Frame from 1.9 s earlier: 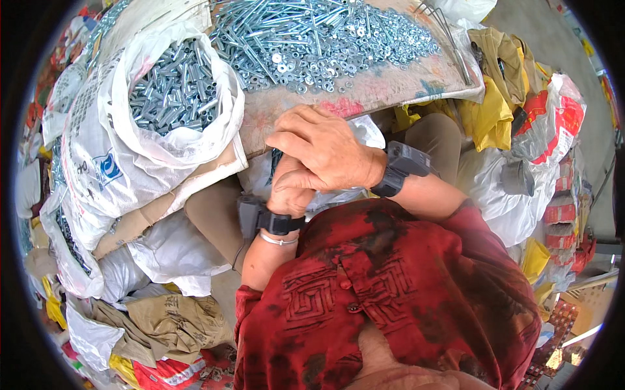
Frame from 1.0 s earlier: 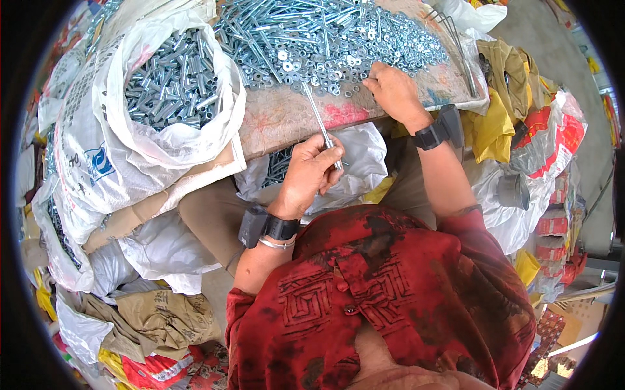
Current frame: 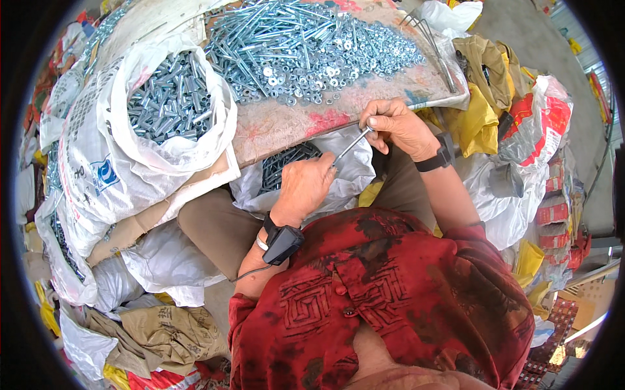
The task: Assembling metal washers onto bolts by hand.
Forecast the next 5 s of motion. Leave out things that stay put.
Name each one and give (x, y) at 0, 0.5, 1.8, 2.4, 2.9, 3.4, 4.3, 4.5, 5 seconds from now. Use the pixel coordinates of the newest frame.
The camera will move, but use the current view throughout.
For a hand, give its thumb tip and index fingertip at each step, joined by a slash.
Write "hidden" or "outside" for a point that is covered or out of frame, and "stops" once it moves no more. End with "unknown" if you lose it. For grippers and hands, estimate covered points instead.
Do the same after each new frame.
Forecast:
long steel bolt: (350, 148) (321, 129) (282, 125) (335, 129) (336, 137) hidden hidden hidden hidden
left hand: (334, 172)/(324, 169) (330, 160)/(328, 162) (301, 145)/(293, 148) (323, 157)/(311, 160) (321, 155)/(315, 148) (212, 102)/(201, 112) (203, 102)/(197, 105) (176, 102)/(175, 106) (195, 92)/(192, 93)
right hand: (368, 118)/(364, 126) (358, 72)/(364, 70) (321, 153)/(308, 136) (338, 113)/(331, 123) (327, 135)/(336, 146) (355, 84)/(360, 85) stops

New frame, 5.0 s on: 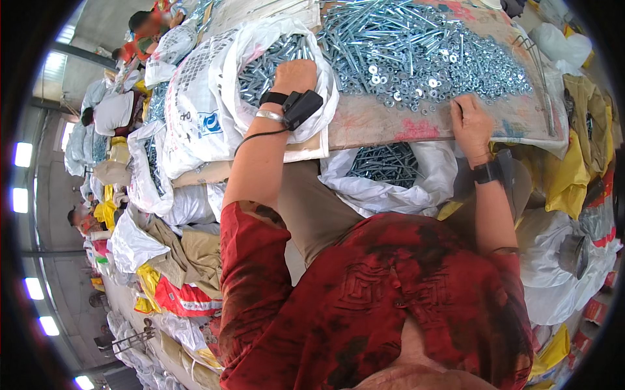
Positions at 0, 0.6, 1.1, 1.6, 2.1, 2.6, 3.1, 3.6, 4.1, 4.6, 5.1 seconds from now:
handful of metal sleeves: hidden (338, 87) (420, 152) (438, 180) (423, 165) (387, 157) (388, 145) (385, 142) (378, 144) (355, 140) hidden
long steel bolt: hidden hidden hidden hidden hidden hidden (429, 54) (428, 54) (445, 120) (404, 133) (382, 133)
left hand: (304, 71)/(302, 72) (339, 78)/(350, 76) (424, 162)/(443, 151) (443, 187)/(448, 184) (429, 168)/(439, 158) (392, 139)/(406, 145) (384, 130)/(398, 129) (381, 128)/(398, 126) (377, 130)/(388, 131) (352, 123)/(362, 124) (394, 142)/(397, 152)
right hand: (453, 103)/(456, 102) (457, 104)/(460, 105) (447, 140)/(437, 132) (526, 155)/(521, 154) (554, 158)/(550, 155) (433, 71)/(440, 69) (450, 70)/(454, 68) (434, 67)/(442, 65) (487, 115)/(481, 114) (447, 143)/(444, 143) (407, 129)/(411, 126)

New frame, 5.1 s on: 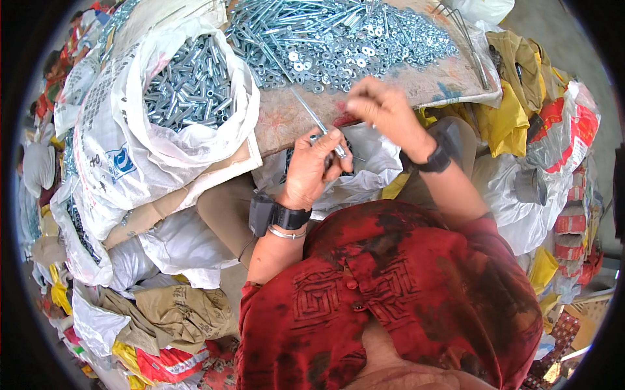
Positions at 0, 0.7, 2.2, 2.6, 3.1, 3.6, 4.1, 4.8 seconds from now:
long steel bolt: (318, 123) (367, 125) (380, 121) (384, 112) (361, 100) (377, 111) (388, 131) hidden
left hand: (334, 129)/(339, 140) (358, 154)/(348, 153) (362, 153)/(355, 144) (374, 146)/(361, 138) (354, 129)/(344, 120) (363, 139)/(353, 135) (372, 150)/(364, 143) (346, 137)/(347, 134)
right hand: (346, 111)/(349, 108) (387, 98)/(390, 99) (402, 97)/(399, 96) (364, 113)/(352, 112) (384, 90)/(367, 82) (366, 95)/(375, 109) (373, 129)/(390, 142) (353, 25)/(361, 26)

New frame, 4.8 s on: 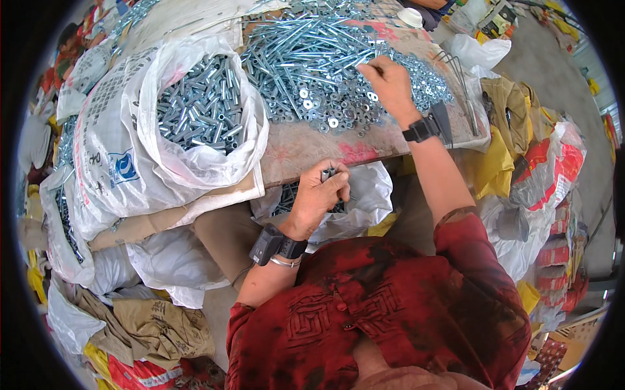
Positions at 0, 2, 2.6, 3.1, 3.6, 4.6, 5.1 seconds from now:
handful of metal sleeves: (330, 175) (318, 183) (334, 195) (342, 185) (338, 183) hidden hidden
long steel bolt: hidden (352, 186) (336, 168) (343, 158) (337, 161) (368, 175) (350, 154)
left hand: (345, 176)/(346, 174) (323, 160)/(341, 167) (347, 175)/(350, 187) (360, 183)/(358, 187) (357, 178)/(356, 183) (359, 195)/(346, 191) (355, 190)/(351, 187)
right hand: (361, 69)/(367, 70) (363, 198)/(367, 200) (359, 145)/(353, 133) (398, 122)/(394, 115) (382, 125)/(385, 123) (389, 146)/(383, 154) (389, 109)/(392, 109)

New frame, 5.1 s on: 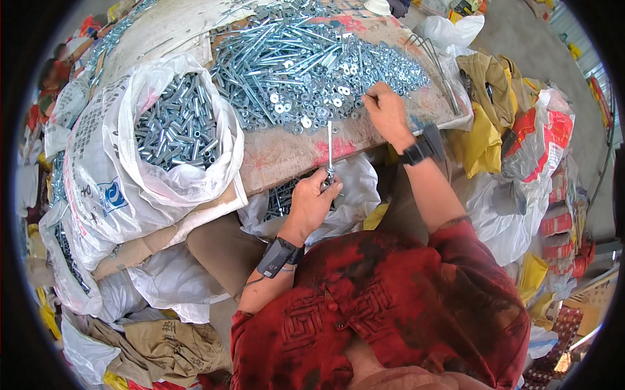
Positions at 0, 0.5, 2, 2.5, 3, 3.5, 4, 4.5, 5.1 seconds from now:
handful of metal sleeves: hidden hidden hidden (312, 194) (302, 183) (313, 182) (296, 172) (285, 178) hidden
long steel bolt: (330, 151) (355, 166) (348, 155) (346, 186) hidden hidden hidden hidden hidden
long steel bolt: hidden hidden hidden hidden hidden hidden (336, 163) (331, 156) (290, 165)
left hand: (340, 186)/(335, 184) (343, 192)/(334, 188) (334, 182)/(324, 180) (337, 204)/(328, 203) (317, 179)/(316, 184) (302, 165)/(321, 169) (278, 159)/(298, 164) (270, 160)/(286, 163) (309, 170)/(321, 182)
right hand: (365, 100)/(368, 99) (363, 156)/(361, 151) (339, 153)/(348, 158) (347, 179)/(345, 187) (386, 85)/(390, 84) (406, 86)/(411, 85) (384, 144)/(381, 139) (380, 143)/(380, 138) (316, 192)/(331, 187)

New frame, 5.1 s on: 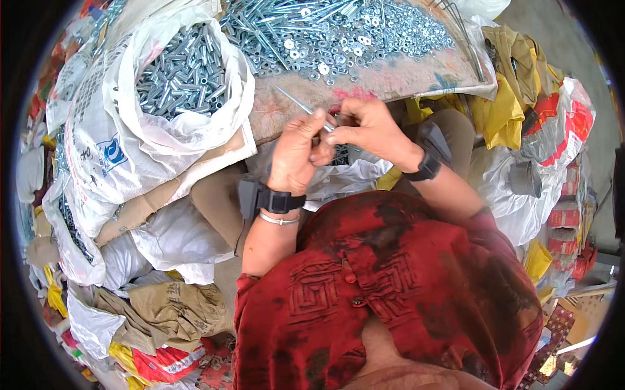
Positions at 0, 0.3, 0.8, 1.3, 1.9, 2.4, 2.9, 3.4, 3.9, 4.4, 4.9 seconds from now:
long steel bolt: (306, 109) (332, 107) (355, 105) (370, 122) (347, 103) (349, 101) (361, 114) (354, 100) (334, 82) (360, 96) (357, 121)
left hand: (327, 115)/(339, 129) (351, 122)/(354, 135) (354, 139)/(341, 140) (359, 150)/(346, 148) (356, 139)/(350, 143) (351, 136)/(340, 138) (357, 142)/(342, 144) (347, 130)/(341, 121) (337, 119)/(325, 126) (351, 129)/(338, 130) (338, 141)/(336, 137)
right hand: (334, 138)/(349, 135) (354, 77)/(356, 68) (369, 70)/(362, 73) (390, 90)/(382, 95) (398, 50)/(398, 45) (396, 46)/(393, 42) (376, 88)/(379, 80) (326, 112)/(313, 106) (375, 74)/(349, 76) (355, 83)/(354, 97) (347, 127)/(356, 134)

